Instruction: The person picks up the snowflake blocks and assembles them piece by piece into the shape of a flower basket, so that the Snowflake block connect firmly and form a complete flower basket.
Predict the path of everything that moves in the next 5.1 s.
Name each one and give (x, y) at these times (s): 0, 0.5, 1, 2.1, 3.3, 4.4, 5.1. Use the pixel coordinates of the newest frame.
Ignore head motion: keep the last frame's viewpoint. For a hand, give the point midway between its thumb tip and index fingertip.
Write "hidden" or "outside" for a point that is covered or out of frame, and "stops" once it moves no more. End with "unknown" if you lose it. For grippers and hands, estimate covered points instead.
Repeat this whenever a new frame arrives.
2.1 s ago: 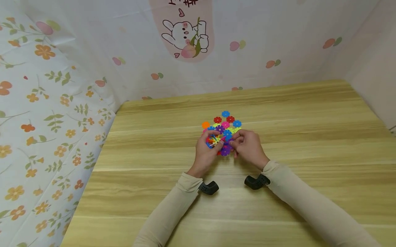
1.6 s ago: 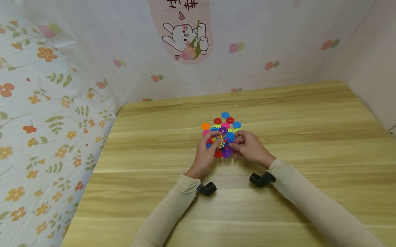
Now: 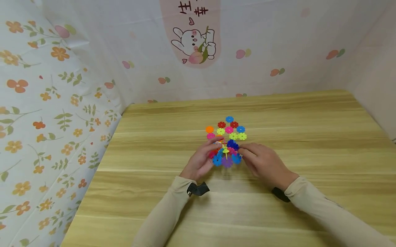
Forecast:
multicolored snowflake block basket: (225, 154) (226, 157) (228, 160) (225, 164) (224, 165) (221, 158) (223, 158)
yellow snowflake block: (242, 137) (242, 137) hidden (236, 145) (234, 152) (233, 157) (235, 156)
yellow snowflake block: (234, 136) (234, 136) (234, 136) (234, 136) (234, 136) (234, 136) (242, 141)
left hand: (225, 140) (226, 145) (230, 147) (229, 146) (230, 149) (223, 146) (225, 145)
right hand: (241, 155) (247, 139) (247, 139) (238, 143) (238, 153) (241, 139) (245, 141)

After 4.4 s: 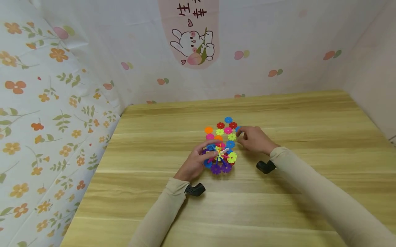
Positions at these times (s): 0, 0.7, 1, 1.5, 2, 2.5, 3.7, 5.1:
yellow snowflake block: (232, 158) (233, 157) (230, 155) (232, 155) (238, 157) (237, 156) (223, 160) (228, 162)
yellow snowflake block: (232, 137) (240, 142) (237, 143) (234, 142) (235, 144) (234, 144) (230, 152) (235, 154)
blue snowflake block: (231, 144) (231, 144) (231, 144) hidden hidden hidden (238, 149) (232, 142)
right hand: (239, 139) (244, 141) (241, 141) (238, 141) (238, 144) (237, 144) (238, 151) (234, 143)

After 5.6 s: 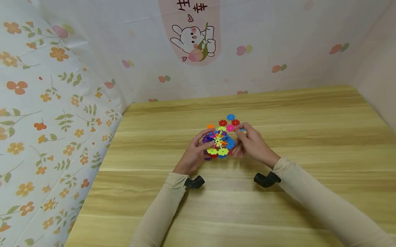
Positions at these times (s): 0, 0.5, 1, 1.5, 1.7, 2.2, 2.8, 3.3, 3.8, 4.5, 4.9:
multicolored snowflake block basket: (218, 145) (214, 147) (215, 147) (221, 148) (222, 148) (223, 148) (223, 149) (219, 146) (214, 148) (204, 154) (207, 154)
yellow snowflake block: (212, 151) (208, 153) (207, 151) (213, 152) (215, 154) (217, 154) (220, 157) (214, 155) hidden hidden hidden
yellow snowflake block: (223, 152) (219, 152) (218, 151) (224, 152) (227, 153) (228, 154) (231, 157) (224, 156) (212, 156) (195, 160) (198, 159)
blue snowflake block: (230, 143) (225, 143) (225, 142) (231, 144) (234, 144) (235, 146) (238, 148) (232, 149) (221, 153) (206, 160) (210, 161)
pink snowflake block: hidden hidden (236, 138) (230, 133) (231, 132) (234, 135) (234, 137) (231, 139) (226, 144) (214, 153) (217, 153)
left hand: (215, 135) (210, 139) (211, 137) (217, 138) (218, 139) (220, 140) (222, 142) (217, 137) (212, 137) (201, 143) (206, 142)
right hand: (236, 133) (231, 151) (237, 138) (234, 133) (235, 132) (236, 136) (238, 137) (236, 137) (230, 142) (223, 146) (231, 146)

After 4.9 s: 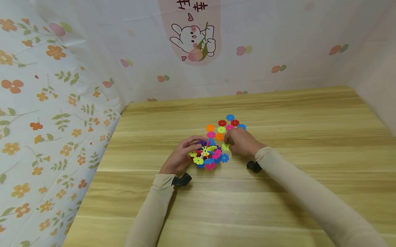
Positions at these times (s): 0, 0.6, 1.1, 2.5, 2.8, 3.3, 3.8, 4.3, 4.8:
multicolored snowflake block basket: (207, 154) (217, 154) (219, 153) (224, 149) (215, 141) (207, 143) (208, 145) (212, 146) (217, 147)
yellow snowflake block: (198, 160) (211, 161) (213, 160) (217, 156) hidden hidden hidden hidden hidden
blue snowflake block: (209, 161) (222, 161) (224, 159) (228, 157) (211, 149) (197, 149) (197, 150) (202, 152) (208, 154)
pink snowflake block: (217, 154) (229, 153) (231, 151) (236, 150) (221, 148) (207, 151) (208, 154) (212, 154) (218, 157)
yellow snowflake block: (226, 147) (235, 143) (231, 140) (236, 141) (226, 142) (217, 146) (218, 148) (222, 149) (229, 152)
blue snowflake block: (224, 158) (224, 158) (224, 158) (224, 158) (224, 158) (224, 158) (231, 155) (231, 139) (231, 143)
left hand: (205, 142) (216, 145) (217, 143) (218, 136) (212, 131) (204, 130) (202, 130) (205, 130) (210, 131)
right hand: (230, 147) (238, 145) (233, 140) (236, 139) (231, 139) (227, 157) (233, 154) (234, 137) (234, 141)

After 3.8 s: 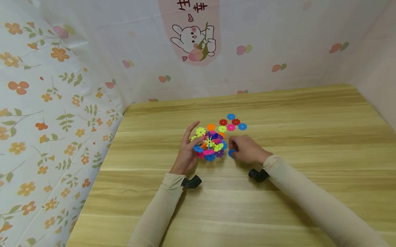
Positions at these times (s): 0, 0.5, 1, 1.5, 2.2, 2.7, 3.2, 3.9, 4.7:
multicolored snowflake block basket: (209, 144) (213, 145) (217, 146) (219, 146) (187, 143) (200, 147) (219, 154) (226, 155) (227, 145)
blue snowflake block: (198, 149) (203, 150) (209, 152) (210, 151) (176, 148) (188, 152) (207, 158) (213, 159) hidden
pink snowflake block: (209, 152) (213, 152) (219, 155) (220, 155) (186, 151) (197, 157) (216, 164) (221, 166) (220, 153)
yellow snowflake block: (218, 147) (223, 148) (229, 150) (230, 150) (196, 145) (208, 154) (227, 163) (233, 164) (232, 154)
blue snowflake block: (232, 153) (231, 137) (231, 141) (231, 141) (199, 136) (213, 145) (233, 155) (239, 157) (239, 147)
purple snowflake block: (209, 156) (209, 156) (209, 156) (209, 156) (209, 156) (222, 161) (239, 145) (236, 146) (237, 139)
left hand: (203, 129) (206, 129) (211, 130) (214, 132) (183, 129) (198, 134) (216, 140) (223, 140) (217, 132)
right hand: (234, 153) (235, 135) (235, 139) (234, 138) (214, 155) (224, 162) (241, 146) (240, 145) (241, 138)

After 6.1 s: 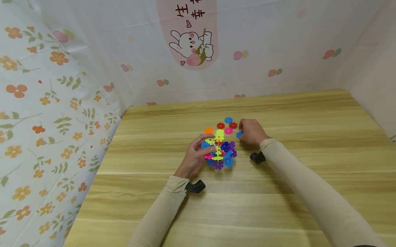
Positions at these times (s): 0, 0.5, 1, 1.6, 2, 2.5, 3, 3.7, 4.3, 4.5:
multicolored snowflake block basket: (218, 152) (220, 153) (221, 153) (225, 154) (223, 150) (225, 145) (235, 148) (254, 136) (262, 127) (261, 127)
yellow snowflake block: (217, 158) (218, 160) (220, 162) (224, 165) (223, 158) (229, 154) (239, 157) (258, 144) (264, 137) (266, 134)
blue snowflake block: (228, 155) (228, 157) (231, 159) (234, 162) (233, 155) hidden hidden hidden hidden hidden
blue snowflake block: (239, 135) (237, 138) (231, 141) (233, 146) (230, 140) (232, 135) (240, 138) (259, 127) (266, 118) (266, 118)
left hand: (216, 143) (217, 144) (220, 146) (223, 146) (219, 141) (222, 141) (233, 147) (252, 134) (258, 124) (241, 128)
right hand: (244, 134) (240, 139) (234, 141) (235, 144) (232, 138) (231, 141) (240, 145) (259, 134) (267, 123) (274, 116)

